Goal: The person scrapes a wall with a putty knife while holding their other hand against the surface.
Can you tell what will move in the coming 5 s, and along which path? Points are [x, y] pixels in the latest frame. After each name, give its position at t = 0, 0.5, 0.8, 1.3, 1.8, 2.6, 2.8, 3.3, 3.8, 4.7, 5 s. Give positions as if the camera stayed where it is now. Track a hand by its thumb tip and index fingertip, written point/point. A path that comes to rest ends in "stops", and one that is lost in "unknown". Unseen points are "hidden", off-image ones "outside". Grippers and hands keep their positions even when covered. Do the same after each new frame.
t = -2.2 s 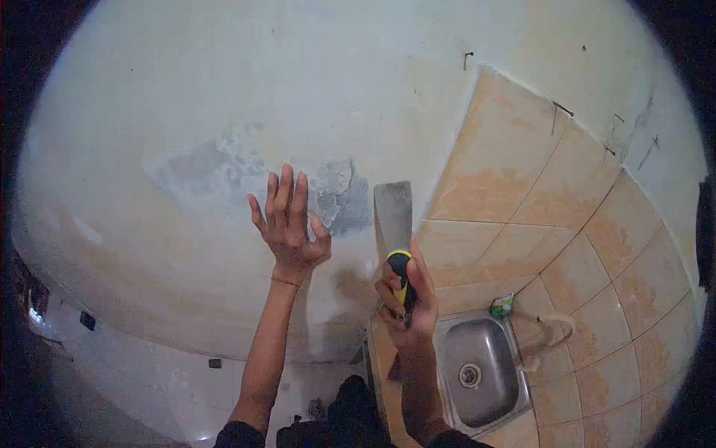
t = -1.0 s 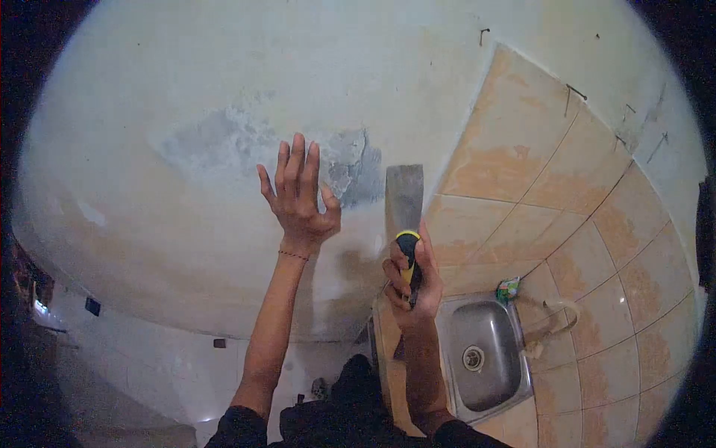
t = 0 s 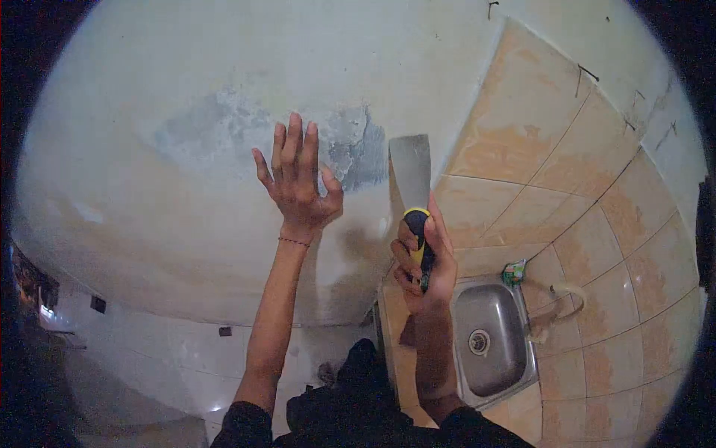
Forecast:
putty knife with black and yellow handle: [415, 211] [411, 205] [411, 204] [426, 222] [419, 211] [413, 214] [414, 216] [413, 218] [409, 218] stops
right hand: [438, 219]/[423, 187] [437, 215]/[420, 183] [433, 214]/[419, 184] [444, 232]/[433, 203] [439, 221]/[429, 191] [434, 223]/[425, 191] [435, 225]/[426, 197] [432, 228]/[425, 198] [430, 228]/[422, 199] [428, 230]/[419, 199] [426, 231]/[418, 203]

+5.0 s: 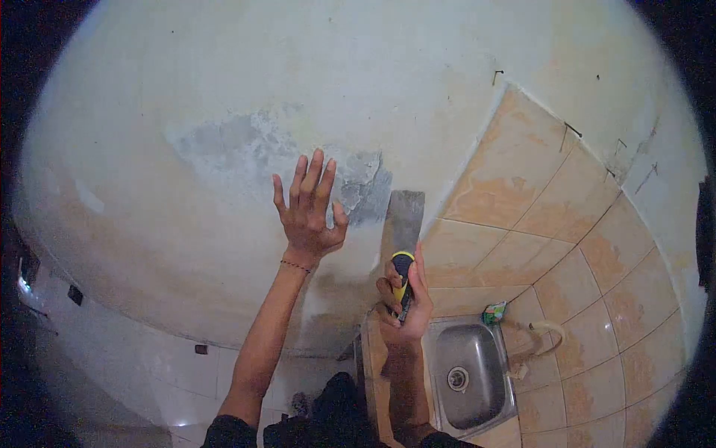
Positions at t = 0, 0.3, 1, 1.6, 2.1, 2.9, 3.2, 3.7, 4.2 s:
putty knife with black and yellow handle: [403, 254] [403, 254] [408, 248] [411, 251] [411, 281] [406, 259] [406, 258] [403, 256] [409, 252]
right hand: [419, 265]/[413, 241] [420, 264]/[414, 238] [429, 260]/[419, 230] [433, 265]/[418, 234] [409, 291]/[403, 276] [420, 267]/[418, 242] [421, 266]/[419, 242] [417, 266]/[411, 246] [424, 262]/[417, 241]

